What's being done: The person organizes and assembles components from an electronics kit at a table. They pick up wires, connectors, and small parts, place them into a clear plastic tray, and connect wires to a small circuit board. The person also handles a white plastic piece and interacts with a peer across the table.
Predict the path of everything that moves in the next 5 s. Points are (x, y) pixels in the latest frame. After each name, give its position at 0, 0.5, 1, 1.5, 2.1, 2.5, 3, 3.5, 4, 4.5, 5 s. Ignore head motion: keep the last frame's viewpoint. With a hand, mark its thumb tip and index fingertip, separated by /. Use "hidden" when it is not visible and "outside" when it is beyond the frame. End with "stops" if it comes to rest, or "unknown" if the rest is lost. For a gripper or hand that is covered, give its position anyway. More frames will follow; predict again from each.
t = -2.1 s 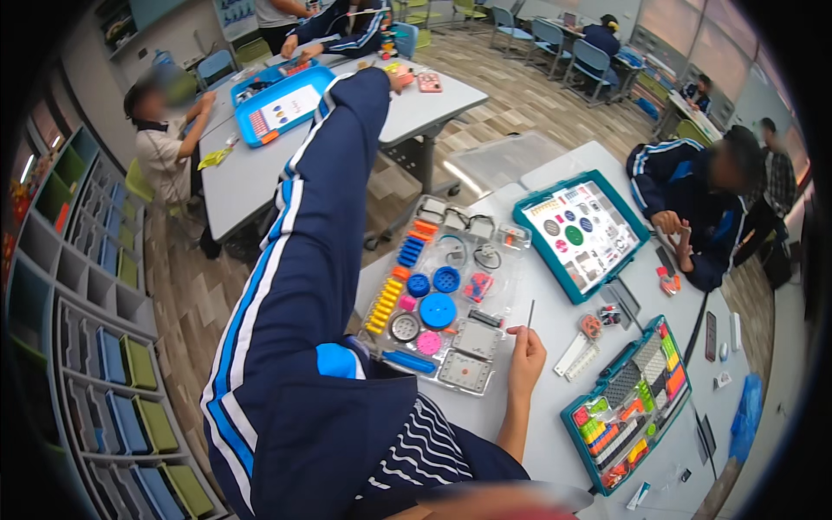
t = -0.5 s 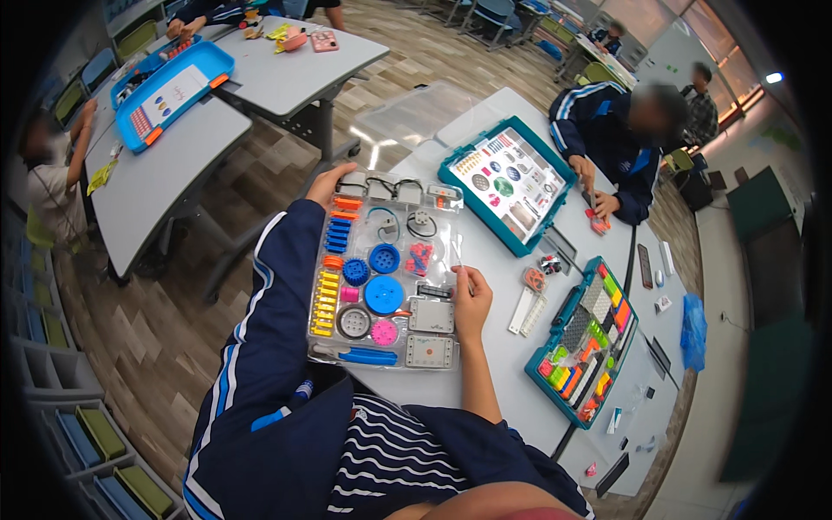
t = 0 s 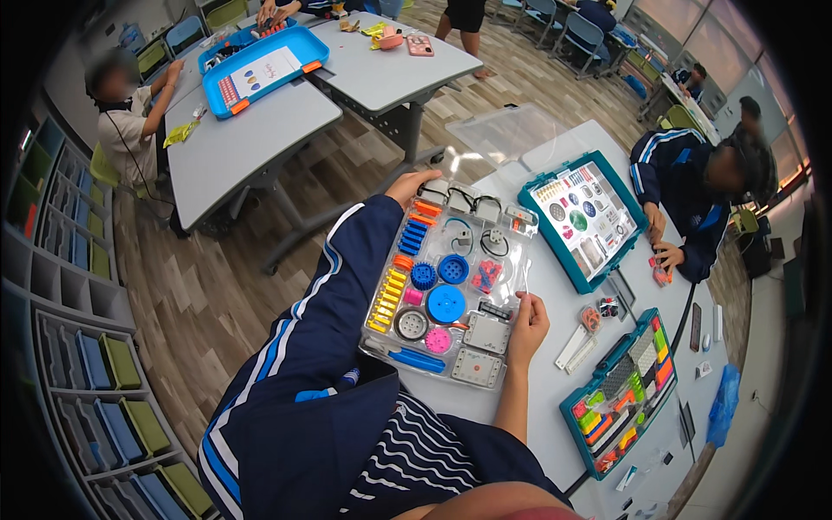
clear plastic parts tray: (449, 286) (448, 284) (451, 283) (448, 287) (446, 288) (446, 288) (443, 287) (425, 274) (417, 264) stops
thin metal shaft: (526, 285) (525, 286) (518, 285) (522, 293) (504, 295) (508, 316) (550, 318) (576, 324) (621, 454) (615, 452) (614, 455)
left hand: (439, 172)/(443, 178) (434, 172)/(438, 179) (433, 171)/(438, 179) (431, 171)/(435, 178) (431, 166)/(437, 171) (429, 165)/(436, 170) (418, 161)/(421, 166) (402, 153)/(408, 155) (398, 146)/(401, 150) stops
right hand: (527, 296)/(517, 297) (527, 299)/(516, 298) (522, 298)/(512, 298) (529, 306)/(523, 303) (523, 305)/(519, 297) (521, 325)/(522, 310) (571, 331)/(562, 319) (584, 344)/(584, 333) (624, 451)/(625, 451) (615, 446)/(618, 448) (616, 452)/(622, 450)

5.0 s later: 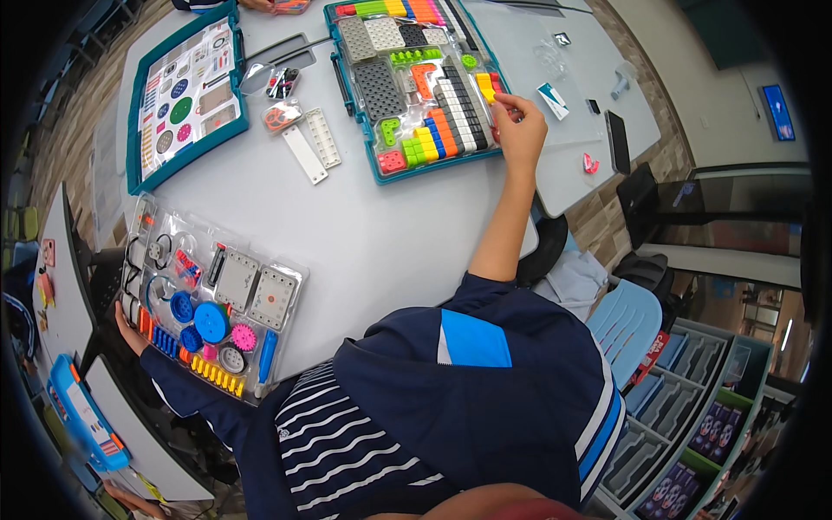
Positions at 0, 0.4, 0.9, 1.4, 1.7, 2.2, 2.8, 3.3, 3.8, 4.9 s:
clear plastic parts tray: (212, 300) (218, 297) (224, 284) (222, 276) (224, 277) (225, 273) (226, 269) (227, 276) stops
gray sensor with teal cable: (161, 290) (161, 290) (161, 290) (161, 290) (161, 290) (161, 290) (161, 290) (163, 285) (143, 270) (154, 220)
right hand: (497, 104)/(500, 95) (494, 107)/(501, 96) (497, 93)/(501, 86) (298, 159)/(303, 124) (315, 152)/(309, 124) (220, 224)/(215, 204) (184, 263)/(175, 248) (172, 278)/(157, 275) (148, 272)/(135, 253) (145, 219)/(147, 208)

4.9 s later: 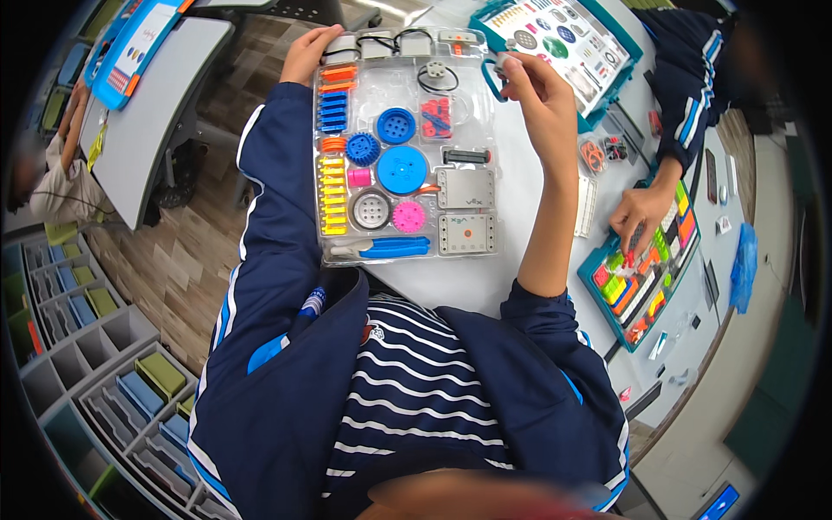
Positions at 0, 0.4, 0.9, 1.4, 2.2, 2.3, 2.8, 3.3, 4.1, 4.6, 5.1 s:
clear plastic parts tray: (404, 148) (400, 148) (400, 146) (404, 146) (417, 150) (418, 151) (404, 153) (400, 150) (402, 154) (393, 163) (396, 164)
gray sensor with teal cable: (499, 74) (480, 86) (503, 86) (517, 141) stops
left hand: (334, 31)/(342, 31) (333, 31)/(340, 32) (333, 29)/(343, 34) (337, 28)/(348, 34) (354, 40)/(361, 36) (352, 48)/(352, 35) (344, 69)/(356, 37) (342, 67)/(351, 37) (344, 69)/(356, 37) (337, 59)/(348, 42) (337, 59)/(345, 42)
right hand: (504, 66)/(502, 60) (477, 75)/(483, 68) (496, 74)/(498, 66) (507, 135)/(515, 121) (510, 134)/(516, 114) (513, 134)/(519, 114) (499, 134)/(508, 116) (493, 136)/(501, 117) (677, 107)/(680, 114) (672, 97)/(678, 100) (672, 109)/(678, 111)

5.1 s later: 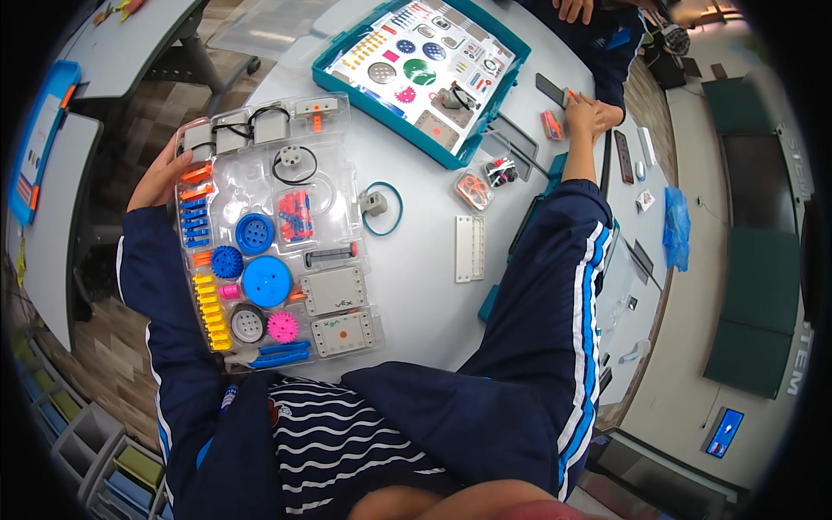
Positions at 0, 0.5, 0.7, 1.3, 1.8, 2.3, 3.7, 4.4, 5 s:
clear plastic parts tray: (273, 244) (278, 241) (287, 231) (293, 229) (293, 231) (297, 225) (293, 229) stops
orange connector piece: (572, 96) (579, 95) (586, 93) (193, 171) (216, 128) (199, 167) (194, 171) (200, 171) (201, 164)
left hand: (190, 152)/(201, 122) (192, 144)/(203, 118) (200, 135)/(209, 115) (195, 115)/(221, 115) (196, 116)/(220, 110) (197, 117)/(219, 116) (199, 115)/(221, 114) (193, 119)/(221, 120) (191, 116)/(214, 119)
right hand: (570, 97)/(577, 96) (567, 102)/(571, 108) (579, 87)/(580, 89) (199, 171)/(199, 156) (213, 143)/(209, 122) (204, 161)/(203, 150) (203, 175)/(201, 164) (216, 177)/(208, 170) (536, 156)/(545, 149)

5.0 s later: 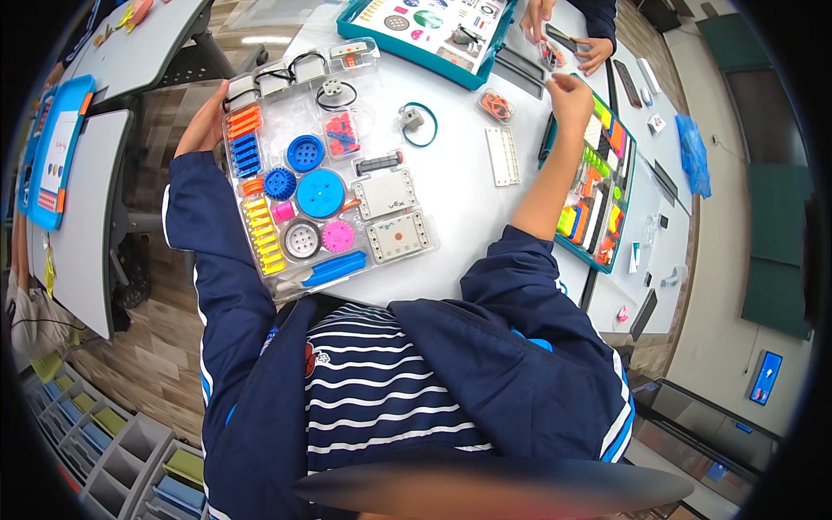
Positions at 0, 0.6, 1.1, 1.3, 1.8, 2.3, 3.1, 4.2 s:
small clear box of orange bands: (495, 105) (494, 106) (490, 81) (444, 91) (383, 113) (375, 126) (375, 128) (366, 98)
right hand: (543, 78)/(550, 72) (489, 115)/(496, 98) (490, 91)/(499, 72) (444, 105)/(456, 78) (373, 127)/(394, 95) (378, 123)/(389, 94) (385, 136)/(375, 111) (370, 101)/(369, 78)

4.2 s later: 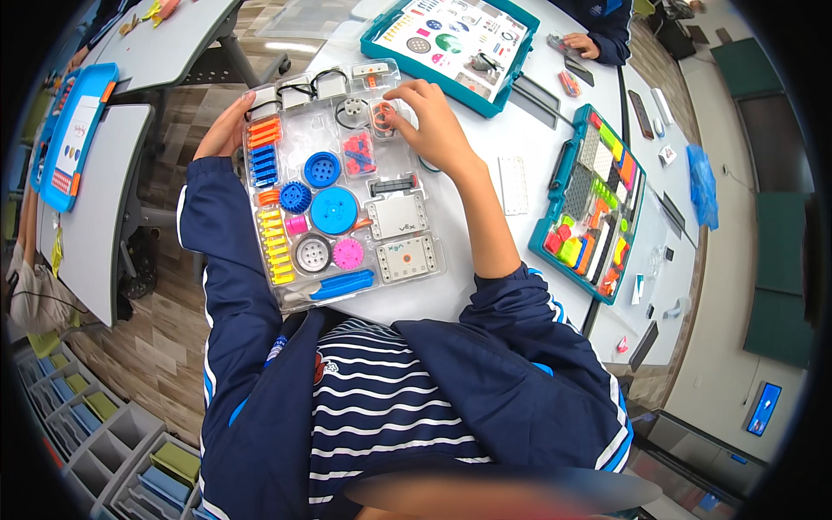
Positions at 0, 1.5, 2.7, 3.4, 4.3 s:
small clear box of red pins: (569, 83) (569, 83) (569, 83) (574, 74) (394, 133)
right hand: (388, 123)/(389, 100) (383, 136)/(373, 103) (388, 124)/(376, 109) (564, 72)/(580, 78) (372, 144)/(405, 112)

